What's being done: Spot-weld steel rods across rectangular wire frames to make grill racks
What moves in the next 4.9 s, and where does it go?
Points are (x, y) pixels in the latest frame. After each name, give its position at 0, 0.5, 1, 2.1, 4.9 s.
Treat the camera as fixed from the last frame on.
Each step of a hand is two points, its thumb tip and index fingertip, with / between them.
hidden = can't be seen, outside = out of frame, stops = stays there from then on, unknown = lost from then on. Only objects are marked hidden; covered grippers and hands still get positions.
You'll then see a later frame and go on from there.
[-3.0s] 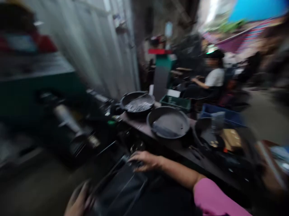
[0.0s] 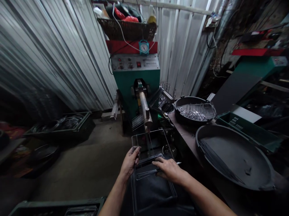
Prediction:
rectangular wire frame: (151, 151) (151, 148) (152, 134) (154, 120) (137, 144)
bunch of thin steel rods: (154, 172) (153, 169) (169, 133) hidden hidden
left hand: (139, 148)/(140, 149) (140, 144)/(139, 146) (139, 129)/(139, 130) (146, 118)/(144, 118) (126, 143)/(127, 143)
right hand: (158, 174)/(151, 162) (157, 174)/(150, 158) (168, 136)/(167, 137) unknown

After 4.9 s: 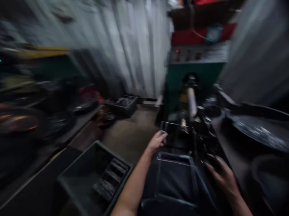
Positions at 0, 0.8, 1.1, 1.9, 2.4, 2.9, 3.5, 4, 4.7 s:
rectangular wire frame: (178, 141) (180, 150) (179, 152) (178, 154) (179, 154) (180, 143) (181, 128) (180, 123) (180, 122)
bunch of thin steel rods: hidden (184, 171) (183, 172) (184, 172) (184, 172) (211, 149) hidden hidden hidden
left hand: (168, 135)/(168, 135) (171, 141)/(170, 141) (169, 143)/(168, 143) (169, 144)/(168, 144) (170, 144)/(169, 144) (171, 135)/(170, 135) (174, 120)/(172, 121) (173, 117)/(171, 118) (172, 116)/(170, 118)

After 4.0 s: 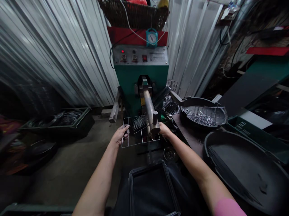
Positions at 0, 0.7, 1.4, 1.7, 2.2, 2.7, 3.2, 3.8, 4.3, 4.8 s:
stack of rectangular wire frames: (153, 191) (153, 191) (153, 191) (153, 191) (155, 192) (153, 193) (154, 193) (150, 184) (151, 199) (151, 200)
bunch of thin steel rods: hidden hidden (169, 141) (181, 161) (188, 163) (187, 167) (185, 173) (172, 156) (162, 163) (190, 162)
left hand: (131, 125)/(129, 127) (131, 125)/(129, 127) (133, 145)/(131, 143) (139, 169)/(138, 162) (148, 176)/(151, 168) (136, 183)/(133, 174) (146, 178)/(147, 174) (129, 189)/(130, 182) outside/(129, 209) outside/(126, 215)
right hand: (150, 127)/(152, 129) (151, 126)/(154, 128) (167, 144)/(168, 143) (177, 157)/(178, 157) (184, 167)/(182, 161) (185, 176)/(183, 170) (185, 183)/(183, 178) (170, 165)/(168, 165) (166, 171)/(164, 172) (188, 166)/(184, 162)

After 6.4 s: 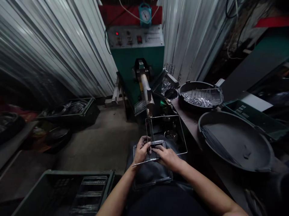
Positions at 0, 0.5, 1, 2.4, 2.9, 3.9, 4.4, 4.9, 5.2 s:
rectangular wire frame: (166, 137) (166, 138) (167, 139) (167, 135) (167, 134) (157, 153) (160, 164) (162, 153) (161, 157)
bunch of thin steel rods: (153, 156) (148, 162) (148, 163) (146, 157) (147, 156) (165, 129) (169, 140) (173, 126) (185, 129)
left hand: (151, 141)/(150, 140) (152, 137)/(150, 138) (154, 140)/(152, 137) (154, 133)/(151, 134) (155, 132)/(153, 134) unknown
right hand: (157, 160)/(151, 149) (158, 162)/(151, 152) (158, 163)/(152, 153) (155, 158)/(151, 147) (155, 158)/(151, 147) (168, 137)/(172, 143) (170, 149)/(178, 154) (171, 132)/(172, 138) (182, 133)/(180, 135)

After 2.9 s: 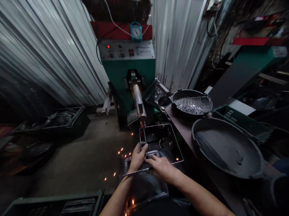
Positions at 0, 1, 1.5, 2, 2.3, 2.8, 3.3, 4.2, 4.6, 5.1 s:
rectangular wire frame: (160, 145) (150, 169) (154, 180) (156, 166) (155, 170) (155, 173) (157, 166) (153, 136) (152, 119) (153, 115)
bunch of thin steel rods: (140, 171) (158, 139) (162, 152) (166, 135) (179, 137) (182, 158) (177, 151) (178, 137) (171, 119) (170, 117)
right hand: (148, 173)/(144, 160) (161, 149)/(166, 155) (164, 162)/(172, 167) (164, 142)/(166, 148) (176, 141)/(174, 143) (179, 158)/(177, 154) (176, 155)/(174, 153) (172, 139)/(169, 137) (166, 121)/(165, 121) (166, 115)/(164, 115)

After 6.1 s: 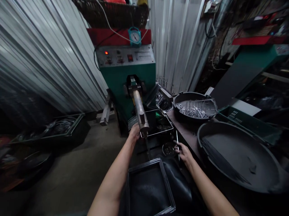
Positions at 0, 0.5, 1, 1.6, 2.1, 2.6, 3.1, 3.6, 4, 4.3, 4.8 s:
rectangular wire frame: (154, 123) (150, 147) (150, 167) (151, 168) (151, 162) (149, 160) (150, 160) (145, 135) (141, 126) stops
bunch of thin steel rods: (177, 145) (176, 156) (160, 183) (159, 195) (162, 187) (161, 182) (162, 183) (154, 145) (153, 132) (154, 134) (165, 133)
left hand: (146, 122)/(144, 123) (137, 149)/(137, 147) (135, 171)/(136, 168) (135, 173)/(136, 171) (136, 167)/(137, 165) (136, 163)/(137, 161) (136, 163)/(137, 161) (132, 137)/(132, 136) (131, 127)/(130, 128) stops
right hand: (177, 141)/(176, 140) (177, 159)/(177, 154) (167, 192)/(161, 175) (162, 203)/(152, 185) (159, 195)/(151, 179) (158, 189)/(150, 175) (158, 188)/(151, 174) (161, 147)/(160, 146) (155, 134)/(156, 134) (155, 134)/(156, 133) (163, 136)/(165, 132)

